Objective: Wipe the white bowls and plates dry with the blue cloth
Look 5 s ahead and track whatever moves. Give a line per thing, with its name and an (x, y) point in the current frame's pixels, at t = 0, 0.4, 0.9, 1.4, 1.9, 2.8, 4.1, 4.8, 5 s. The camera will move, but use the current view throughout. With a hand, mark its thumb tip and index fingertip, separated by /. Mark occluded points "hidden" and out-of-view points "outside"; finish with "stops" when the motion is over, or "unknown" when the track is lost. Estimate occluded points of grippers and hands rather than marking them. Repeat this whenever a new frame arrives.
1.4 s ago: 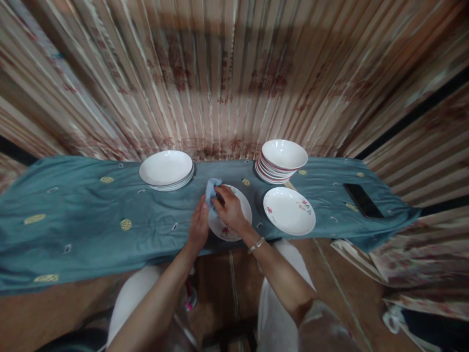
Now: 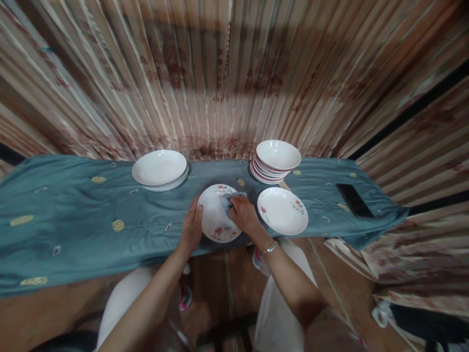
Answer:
white floral plate: (221, 213) (224, 212) (221, 213) (222, 211) (224, 205) (215, 209) (209, 209) stops
light blue cloth: (228, 203) (211, 197) (220, 219) (214, 210) (228, 210) (237, 185) (215, 184) (215, 183) (225, 184)
left hand: (202, 204)/(204, 196) (202, 204)/(204, 196) (200, 205)/(202, 197) (199, 202)/(204, 196) (195, 200)/(200, 195) (203, 212)/(194, 205) (209, 215)/(200, 207) stops
right hand: (233, 207)/(226, 206) (214, 201)/(208, 196) (225, 229)/(217, 226) (207, 241)/(207, 213) (222, 222)/(220, 220) (235, 191)/(232, 188) (223, 190)/(215, 178) (224, 191)/(217, 178) (231, 189)/(226, 180)

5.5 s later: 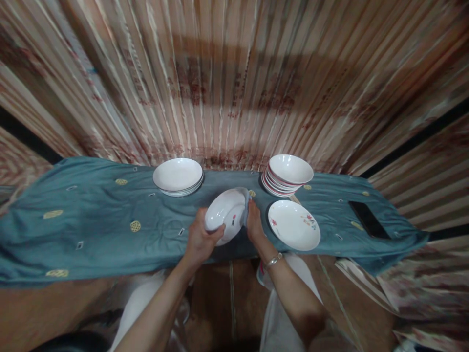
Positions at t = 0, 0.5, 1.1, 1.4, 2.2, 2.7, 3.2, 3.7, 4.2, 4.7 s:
light blue cloth: (245, 202) (223, 200) (209, 201) (224, 193) (246, 200) (242, 190) (228, 195) (212, 205) (236, 196) hidden
left hand: (224, 224)/(214, 216) (223, 225)/(214, 216) (221, 223)/(214, 214) (221, 222)/(211, 213) (221, 223)/(210, 214) (222, 223)/(216, 214) (209, 215)/(213, 210) (206, 213)/(212, 209) (202, 212)/(201, 216) (203, 214)/(201, 217)
right hand: (249, 199)/(240, 197) (230, 209)/(225, 191) (219, 215)/(212, 200) (232, 200)/(226, 188) (248, 199)/(241, 197) (249, 194)/(242, 188) (237, 203)/(227, 188) (213, 221)/(207, 203) (240, 206)/(237, 190) unknown

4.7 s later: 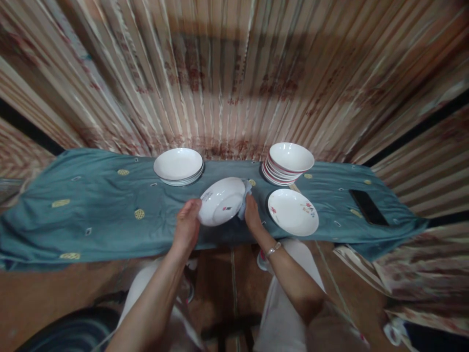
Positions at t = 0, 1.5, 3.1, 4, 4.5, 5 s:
white floral plate: (222, 201) (224, 199) (232, 193) (227, 200) stops
light blue cloth: hidden (241, 187) (251, 188) (223, 185) (233, 182) (225, 187)
left hand: (202, 201)/(202, 204) (207, 198)/(205, 203) (217, 201)/(215, 196) (207, 190)/(216, 191) (203, 190)/(218, 197) unknown

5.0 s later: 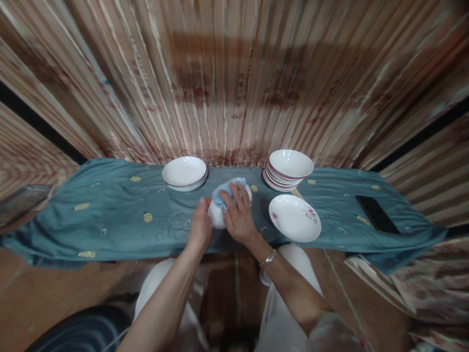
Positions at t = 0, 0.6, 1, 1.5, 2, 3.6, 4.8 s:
light blue cloth: (225, 192) (233, 190) (246, 192) (241, 185) (218, 195) hidden (214, 198)
right hand: (225, 211)/(220, 194) (235, 200)/(233, 184) (250, 195)/(247, 185) (244, 197)/(246, 181) (217, 213)/(213, 195) unknown

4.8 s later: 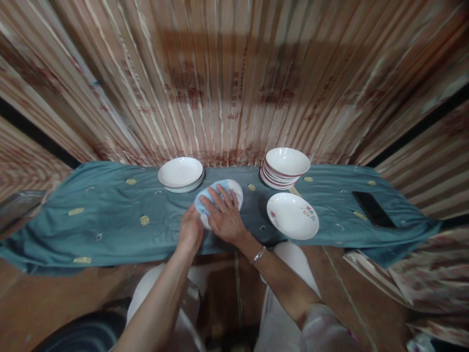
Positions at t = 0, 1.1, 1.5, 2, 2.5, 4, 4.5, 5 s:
white floral plate: (221, 204) (222, 204) (222, 205) (222, 204) (220, 204) (220, 203) (221, 203) (227, 196)
light blue cloth: (210, 198) (240, 186) (218, 192) (215, 193) (232, 183) (236, 185) (240, 202) (246, 184)
left hand: (207, 204)/(209, 198) (207, 204)/(206, 208) (208, 204)/(206, 206) (210, 204)/(208, 205) (209, 204)/(207, 208) (206, 204)/(203, 208) (205, 204)/(202, 209) (213, 210)/(213, 206)
right hand: (209, 216)/(200, 199) (241, 194)/(239, 184) (216, 211)/(216, 190) (213, 208)/(208, 191) (235, 192)/(233, 177) (240, 189)/(235, 183) (243, 195)/(236, 195) (249, 181)/(242, 182)

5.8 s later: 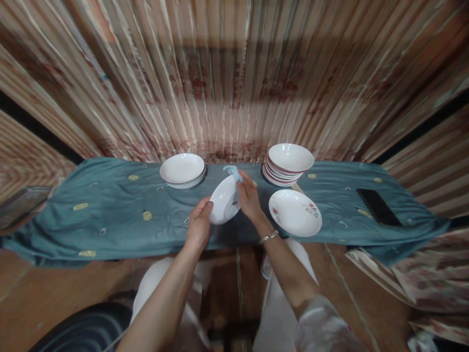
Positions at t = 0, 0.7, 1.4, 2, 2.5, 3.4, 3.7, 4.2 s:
white floral plate: (225, 199) (223, 201) (227, 200) (227, 199) (223, 198) (215, 197) (213, 198) (212, 198)
light blue cloth: (234, 175) (221, 182) (245, 184) (220, 184) (234, 175) (234, 194) (229, 198) (223, 209)
left hand: (215, 200)/(215, 198) (211, 199)/(210, 201) (213, 201)/(210, 205) (214, 199)/(211, 203) (210, 199)/(207, 203) (198, 195)/(196, 199) (194, 197)/(196, 195) (193, 198)/(196, 195)
right hand: (239, 182)/(233, 170) (221, 195)/(215, 179) (248, 183)/(240, 184) (219, 198)/(212, 179) (238, 183)/(233, 173) (234, 196)/(235, 188) (223, 209)/(232, 195) (214, 230)/(221, 207)

